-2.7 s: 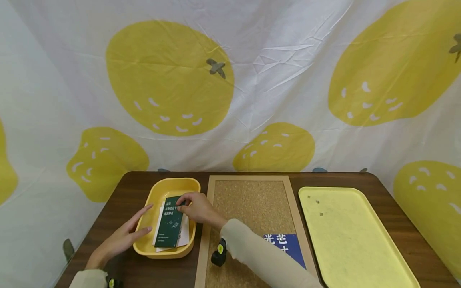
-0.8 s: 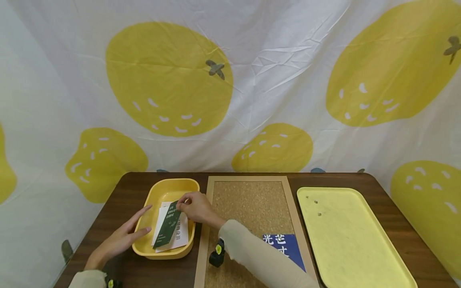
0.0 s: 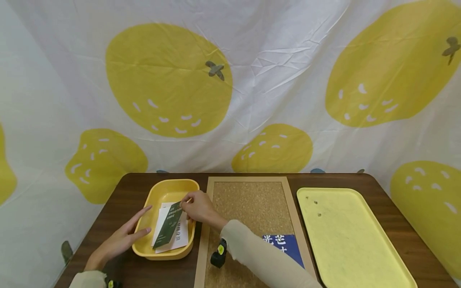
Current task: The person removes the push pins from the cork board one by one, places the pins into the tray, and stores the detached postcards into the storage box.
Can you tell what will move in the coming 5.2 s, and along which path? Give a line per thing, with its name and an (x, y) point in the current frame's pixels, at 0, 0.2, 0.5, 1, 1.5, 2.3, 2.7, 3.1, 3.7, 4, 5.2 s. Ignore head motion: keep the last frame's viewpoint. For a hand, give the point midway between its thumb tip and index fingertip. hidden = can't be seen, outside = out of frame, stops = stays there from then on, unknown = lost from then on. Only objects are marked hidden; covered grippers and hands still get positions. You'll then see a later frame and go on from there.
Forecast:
right hand: (187, 202) (188, 202) (189, 203) (194, 202) (202, 206) (227, 213) (238, 218) (250, 222) (269, 227) (273, 228) (277, 235)

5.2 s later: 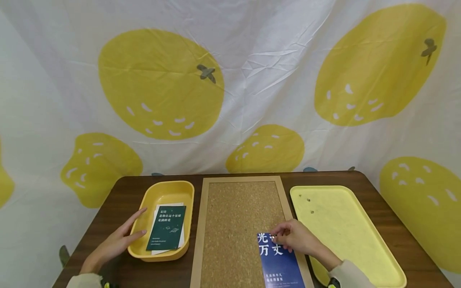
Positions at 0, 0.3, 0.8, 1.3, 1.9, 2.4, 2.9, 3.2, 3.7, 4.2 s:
left hand: (155, 215) (155, 214) (156, 214) (155, 213) (154, 211) (157, 207) (175, 207) (189, 211) (209, 220) (224, 232)

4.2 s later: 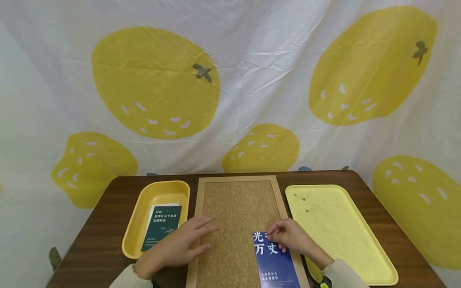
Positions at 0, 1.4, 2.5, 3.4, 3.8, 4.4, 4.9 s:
left hand: (220, 232) (251, 259) (265, 269) unknown

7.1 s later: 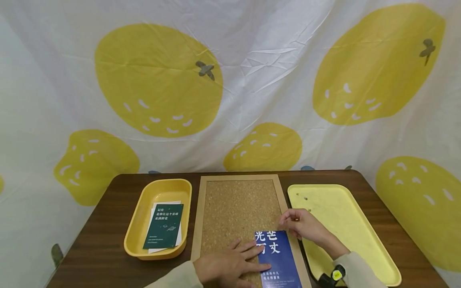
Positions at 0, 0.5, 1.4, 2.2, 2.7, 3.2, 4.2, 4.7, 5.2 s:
small metal push pin: (280, 223) (294, 217) (308, 215) (314, 216) stops
right hand: (281, 219) (294, 213) (307, 211) (313, 212) stops

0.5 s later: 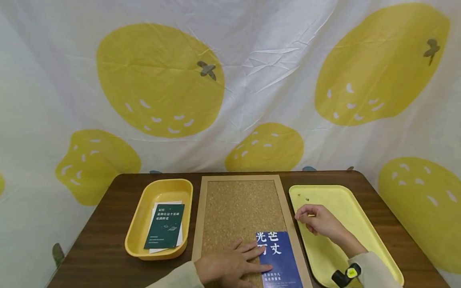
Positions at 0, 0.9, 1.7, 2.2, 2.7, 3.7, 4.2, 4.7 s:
small metal push pin: (295, 218) (310, 216) (316, 217) stops
right hand: (296, 214) (308, 212) (315, 213) stops

